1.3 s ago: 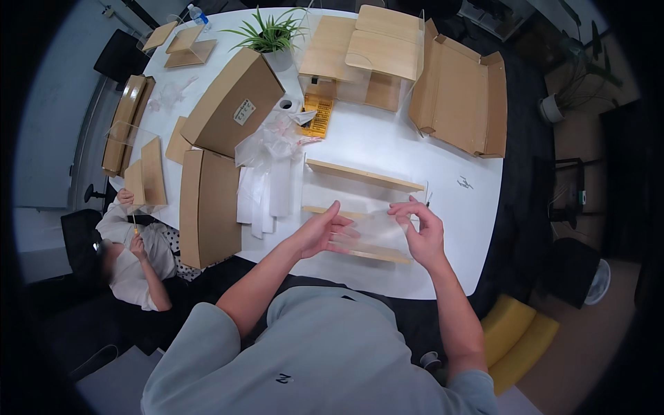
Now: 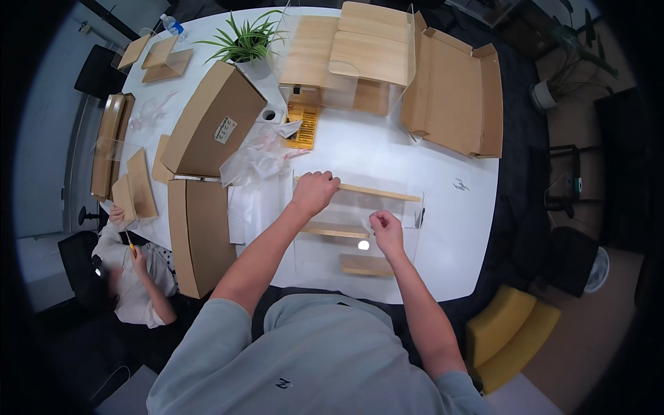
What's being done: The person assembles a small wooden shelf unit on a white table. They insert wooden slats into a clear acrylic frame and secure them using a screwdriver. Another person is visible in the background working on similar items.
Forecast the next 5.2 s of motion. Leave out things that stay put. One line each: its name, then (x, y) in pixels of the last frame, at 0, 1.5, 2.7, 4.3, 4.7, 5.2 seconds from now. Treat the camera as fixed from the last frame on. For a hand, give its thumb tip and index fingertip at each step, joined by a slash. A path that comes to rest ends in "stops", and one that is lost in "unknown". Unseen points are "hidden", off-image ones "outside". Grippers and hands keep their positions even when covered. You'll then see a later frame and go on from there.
clear acrylic panel: (353, 220) (351, 238) stops
left hand: (334, 191)/(332, 186) (322, 240)/(321, 230) (331, 242)/(325, 240) (339, 247)/(336, 246) (302, 245)/(289, 229) (287, 255)/(284, 236)
right hand: (370, 218)/(370, 218) (384, 273)/(382, 263) (374, 242)/(378, 228) unknown

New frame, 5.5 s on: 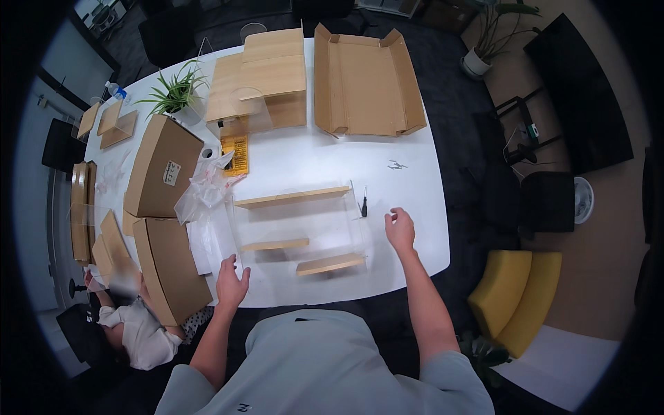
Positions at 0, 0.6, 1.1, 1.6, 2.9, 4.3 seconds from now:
small metal screw: hidden hidden (349, 179) (300, 191) (293, 197) (291, 200)
left hand: (246, 271)/(234, 257) (259, 291)/(254, 285) (269, 210)/(270, 195) (281, 202)/(282, 200) (287, 196)/(287, 194) (289, 203)/(287, 201)
right hand: (387, 216)/(392, 212) (389, 168)/(388, 166) (352, 178)/(351, 176) (305, 191)/(306, 189) (295, 198)/(295, 196) (366, 210)/(373, 212)

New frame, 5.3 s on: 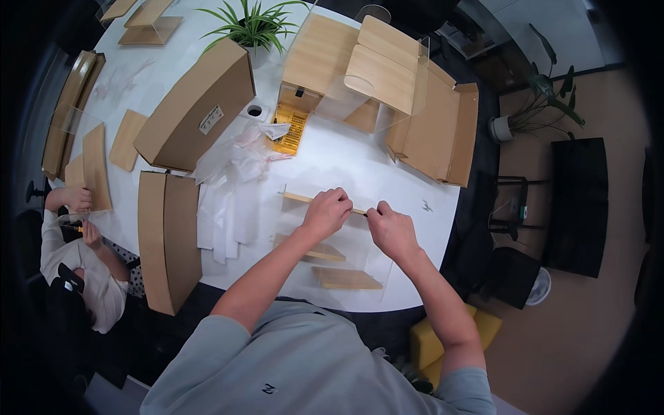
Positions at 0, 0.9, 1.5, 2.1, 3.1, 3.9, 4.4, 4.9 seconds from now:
right hand: (375, 220)/(376, 220) (369, 224)/(372, 221) (368, 221)/(366, 219) (363, 219)/(364, 216) (363, 220)/(358, 216) (365, 214)/(363, 213) stops

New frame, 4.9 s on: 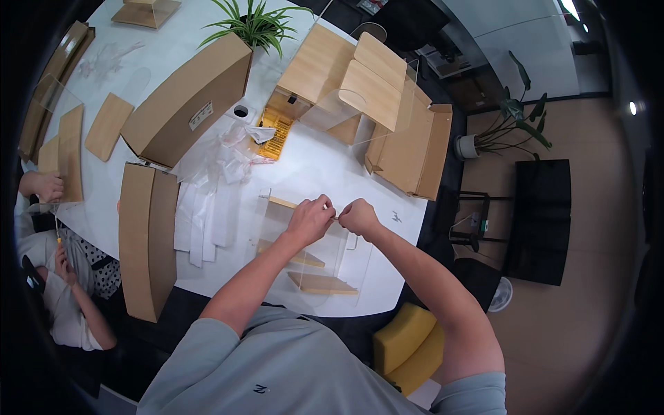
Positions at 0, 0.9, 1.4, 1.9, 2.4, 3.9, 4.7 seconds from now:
left hand: (329, 220)/(329, 216) (330, 218)/(329, 217) (327, 223)/(333, 207) (323, 227)/(324, 207) (312, 223)/(296, 208) stops
right hand: (341, 219)/(342, 220) (345, 233)/(343, 227) (344, 225)/(346, 224) (345, 220)/(344, 219) (348, 219)/(345, 221) (347, 227)/(347, 226) (339, 221)/(341, 218)

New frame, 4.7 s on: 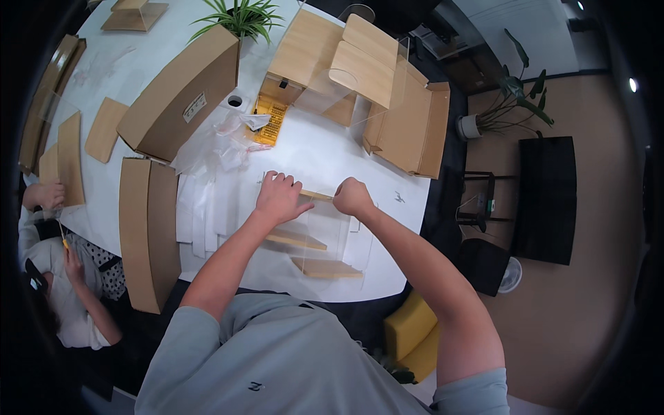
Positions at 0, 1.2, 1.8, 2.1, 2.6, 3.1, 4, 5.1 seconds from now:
black screwdriver: hidden (373, 241) (358, 234) stops
small metal screw: hidden hidden hidden (389, 199) (398, 208) (344, 246) (322, 243) (312, 239)
left hand: (310, 206)/(293, 191) (288, 241)/(280, 233) (291, 240)/(283, 233) (293, 239)/(286, 234) (295, 239)/(290, 234) (304, 239)/(300, 233) (307, 238)/(303, 233) (306, 248)/(306, 237)
right hand: (339, 201)/(341, 199) (370, 225)/(372, 225) (392, 202)/(393, 199) (393, 204)/(392, 200) (400, 211)/(399, 211) (351, 250)/(350, 247) (329, 245)/(327, 244) (318, 239)/(318, 239)

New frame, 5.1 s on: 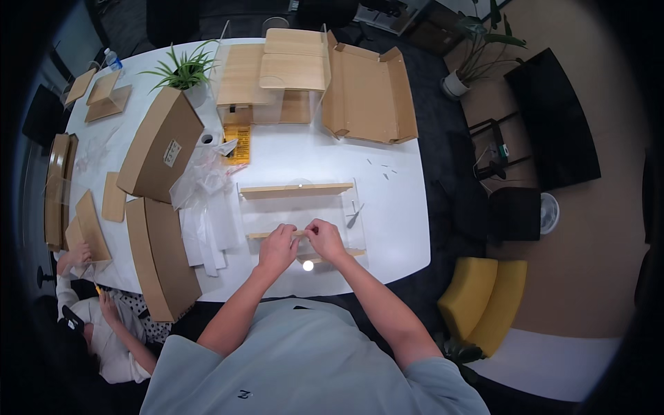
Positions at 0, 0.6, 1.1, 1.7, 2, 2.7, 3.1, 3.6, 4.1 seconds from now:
silver hex key: (353, 211) (353, 211) (349, 208) (375, 192) (326, 231) (314, 231) (313, 231) (313, 231) hidden
left hand: (297, 241)/(294, 230) (304, 235)/(304, 234) (301, 239)/(301, 237) (305, 235)/(306, 235) (308, 235)/(308, 234) stops
right hand: (308, 230)/(309, 230) (325, 221)/(328, 224) (353, 211)/(356, 212) (373, 197)/(373, 198) (333, 232)/(327, 227) (321, 234)/(319, 231) (321, 234)/(318, 231) (322, 235)/(323, 235) (320, 237)/(324, 236)

